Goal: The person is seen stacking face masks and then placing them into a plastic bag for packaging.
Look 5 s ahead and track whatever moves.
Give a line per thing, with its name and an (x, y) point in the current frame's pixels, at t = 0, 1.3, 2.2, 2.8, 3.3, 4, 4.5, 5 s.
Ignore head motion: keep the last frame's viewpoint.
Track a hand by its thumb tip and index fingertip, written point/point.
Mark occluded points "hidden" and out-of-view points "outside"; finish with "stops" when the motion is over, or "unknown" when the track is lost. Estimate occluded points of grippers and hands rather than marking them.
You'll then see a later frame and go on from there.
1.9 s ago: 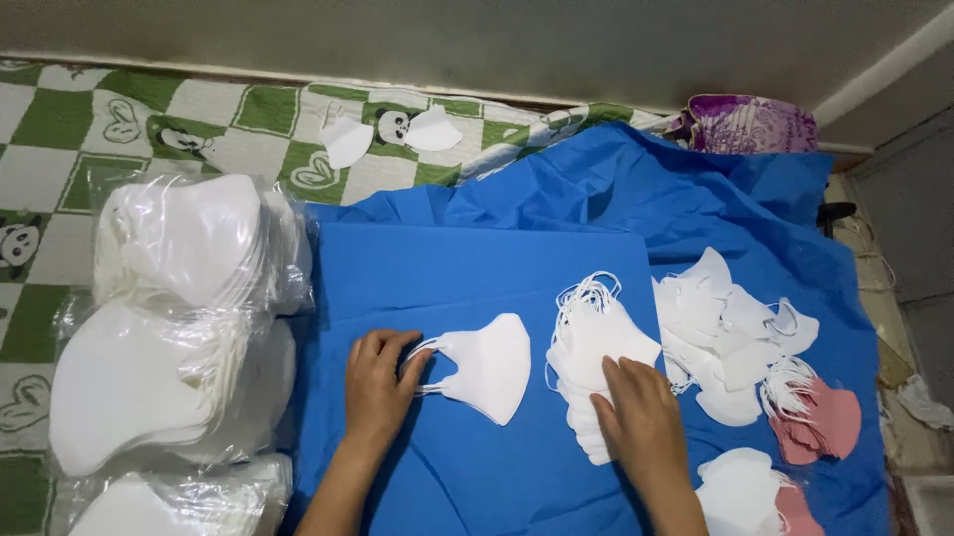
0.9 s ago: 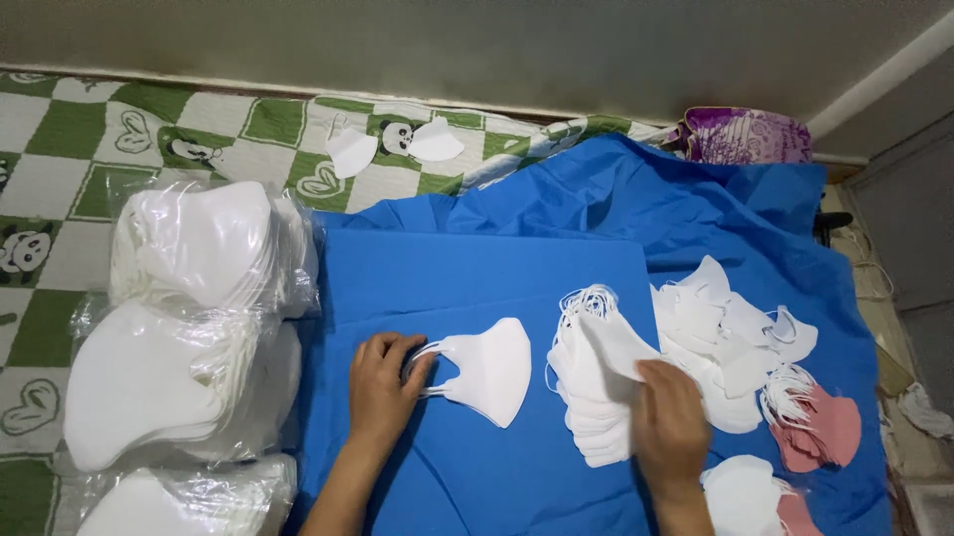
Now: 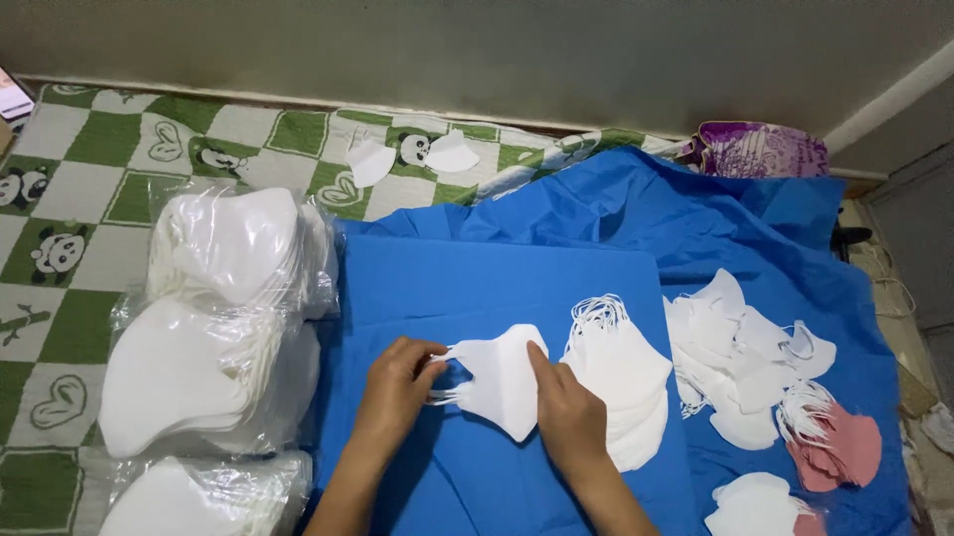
white face mask: (619, 362) (619, 362) (619, 360) (618, 364) (618, 377) (550, 396) (492, 378) (504, 373)
left hand: (443, 367)/(445, 352) (445, 361)/(433, 344) (450, 361)/(437, 343) (450, 362)/(437, 343) (450, 362)/(438, 343) (487, 388)/(488, 377) (441, 371)/(437, 347) (444, 370)/(439, 347)
right hand: (542, 376)/(536, 343) (618, 413)/(617, 380) (625, 410)/(620, 388) (632, 406)/(630, 403) (633, 402)/(630, 397) (600, 407)/(611, 382) (533, 384)/(524, 349) (562, 396)/(560, 360)

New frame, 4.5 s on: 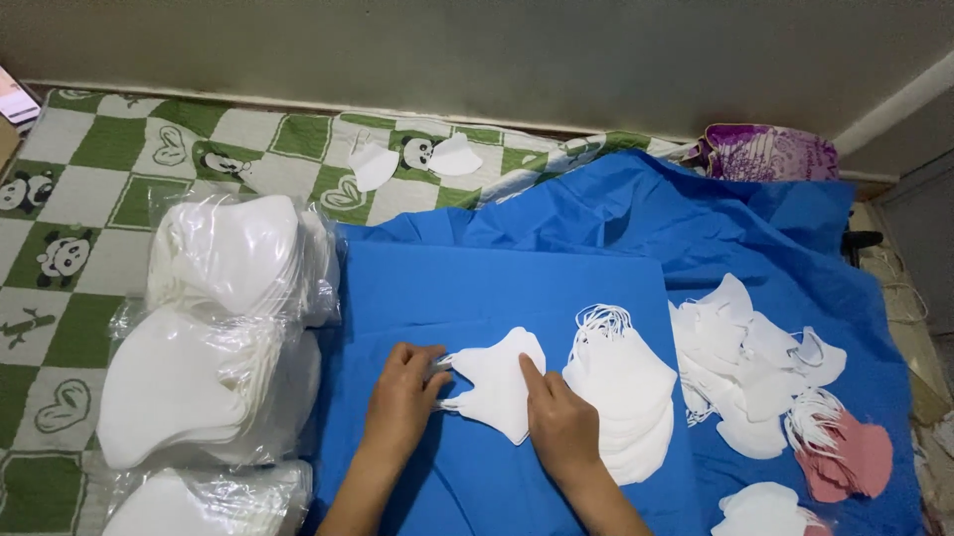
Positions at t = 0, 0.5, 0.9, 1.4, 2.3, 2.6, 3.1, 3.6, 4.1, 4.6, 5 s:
white face mask: (622, 372) (622, 372) (628, 367) (573, 427) (495, 383) (504, 376) (504, 376) (504, 376) (504, 376) hidden hidden
white face mask: hidden hidden hidden (624, 372) (624, 372) (624, 372) (627, 375) (628, 387) (530, 409) (495, 386) (500, 388)
left hand: (445, 377)/(441, 353) (448, 377)/(442, 353) (458, 381)/(444, 351) (526, 454)/(511, 351) (440, 374)/(441, 357) (454, 379)/(440, 351) (454, 379)/(440, 350) (508, 415)/(472, 328) (470, 390)/(469, 385) (442, 375)/(443, 351) (441, 372)/(439, 357)
right hand: (538, 390)/(528, 355) (568, 402)/(566, 366) (628, 420)/(624, 386) (598, 441)/(592, 411) (541, 382)/(538, 348) (576, 404)/(577, 367) (627, 431)/(624, 399) (667, 444)/(664, 410) (569, 398)/(580, 360) (537, 375)/(539, 347) (545, 383)/(551, 349)

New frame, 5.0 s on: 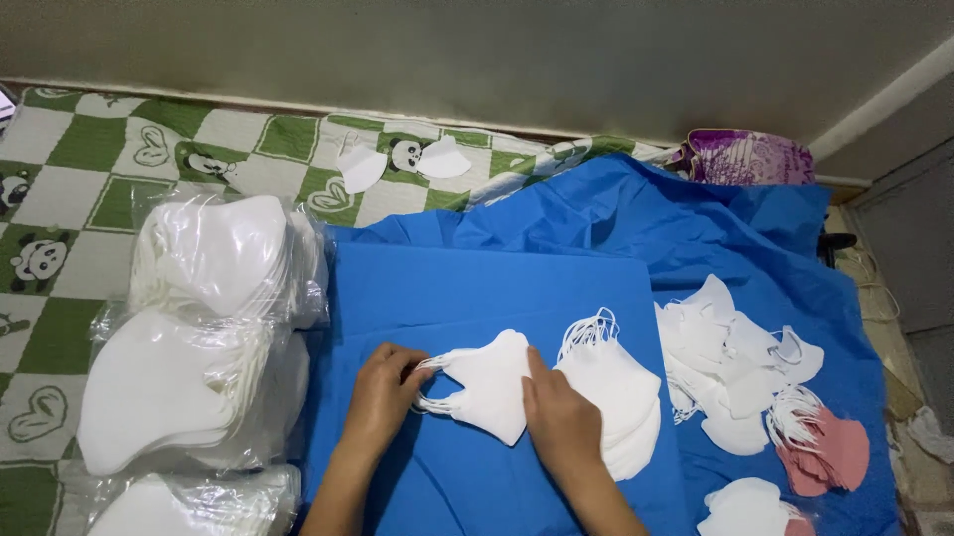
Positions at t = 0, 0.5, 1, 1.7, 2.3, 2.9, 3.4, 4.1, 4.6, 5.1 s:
white face mask: (611, 378) (611, 378) (615, 375) (509, 406) (467, 389) (484, 378) (484, 378) (484, 378) (484, 378) hidden
white face mask: hidden hidden hidden (610, 384) (610, 384) (610, 384) (610, 384) (598, 428) (490, 404) (469, 386)
left hand: (427, 373)/(425, 358) (438, 382)/(423, 349) (443, 384)/(425, 347) (446, 382)/(450, 370) (424, 375)/(427, 353) (445, 373)/(433, 340) (458, 373)/(441, 341) (534, 456)/(495, 355) (439, 381)/(445, 363) (429, 379)/(434, 348)
right hand: (531, 382)/(537, 349) (600, 437)/(605, 401) (635, 421)/(627, 389) (556, 401)/(566, 362) (524, 386)/(520, 353) (591, 415)/(595, 382) (596, 445)/(602, 409) (638, 457)/(631, 436) (535, 393)/(544, 360) (521, 375)/(523, 343)

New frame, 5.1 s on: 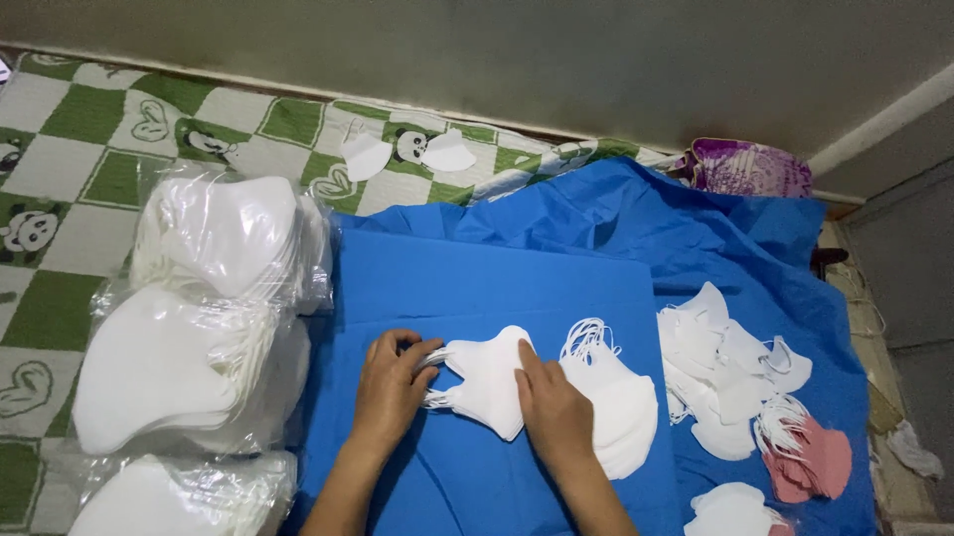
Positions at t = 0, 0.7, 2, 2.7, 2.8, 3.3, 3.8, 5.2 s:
white face mask: (486, 381) (515, 364) (515, 364) hidden hidden hidden hidden hidden
white face mask: (611, 390) (611, 390) (504, 396) (492, 380) stops
left hand: (432, 374)/(439, 343) (453, 368)/(439, 338) (447, 367)/(447, 357) (432, 368)/(420, 340) (439, 368)/(423, 335) (442, 373)/(431, 337) (442, 382)/(434, 343) (439, 381)/(434, 344)
right hand: (525, 374)/(529, 343) (596, 444)/(596, 406) (543, 393)/(552, 359) (600, 396)/(619, 367) (612, 408)/(656, 377) (593, 421)/(661, 377) (603, 426)/(642, 389) (628, 397)/(665, 375)

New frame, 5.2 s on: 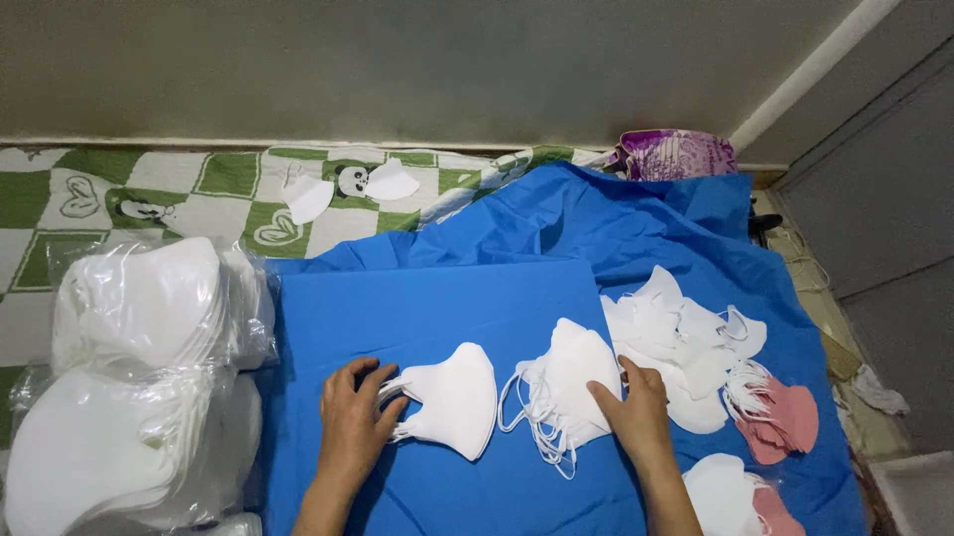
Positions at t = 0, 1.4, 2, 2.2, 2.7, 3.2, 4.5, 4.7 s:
loose pile of white face masks: (572, 387) (550, 392) stops
white face mask: (580, 372) (417, 419) (419, 403) (419, 392) stops
white face mask: hidden (567, 368) (567, 368) (567, 368) (567, 368) (566, 372) (478, 425) (457, 430)
left hand: (402, 407)/(393, 371) (395, 390)/(396, 385) (385, 400)/(385, 379) (391, 399)/(381, 376) (400, 395)/(377, 374) (404, 394)/(377, 371) (430, 404)/(445, 386) (442, 413)/(437, 370)
right hand: (593, 389)/(626, 361) (497, 401)/(491, 363) (483, 396)/(480, 357) (559, 379)/(564, 349) (588, 393)/(613, 344) (587, 390)/(610, 341) (551, 407)/(551, 378) (530, 420)/(532, 391)

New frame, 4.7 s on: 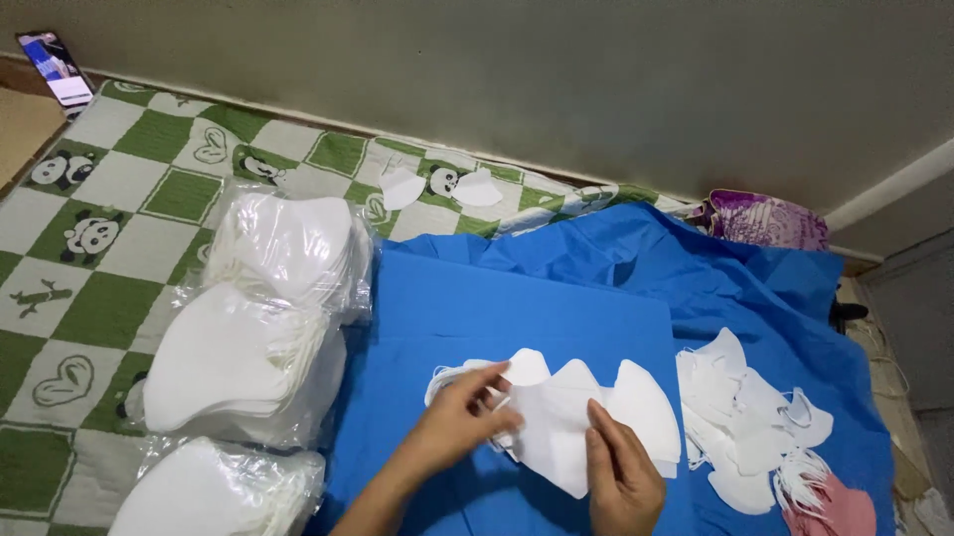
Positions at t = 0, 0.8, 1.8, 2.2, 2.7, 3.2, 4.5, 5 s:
white face mask: (552, 424) (516, 404) (521, 396) (521, 396) (521, 396) hidden hidden hidden
white face mask: (644, 408) (644, 408) (644, 408) (642, 407) (642, 420) (527, 414) (511, 403) (511, 403)
left hand: (507, 412)/(506, 371) (464, 373)/(468, 366) (462, 383)/(441, 357) (463, 381)/(437, 356) (554, 443)/(546, 379) (468, 389)/(468, 385) (456, 366)/(445, 355) (455, 366)/(442, 356)
right hand: (593, 441)/(599, 413) (562, 416)/(566, 385) (645, 425)/(674, 395) (644, 427)/(662, 384) (658, 457)/(645, 419) (559, 433)/(557, 398) (645, 428)/(673, 399) (645, 430)/(669, 407)

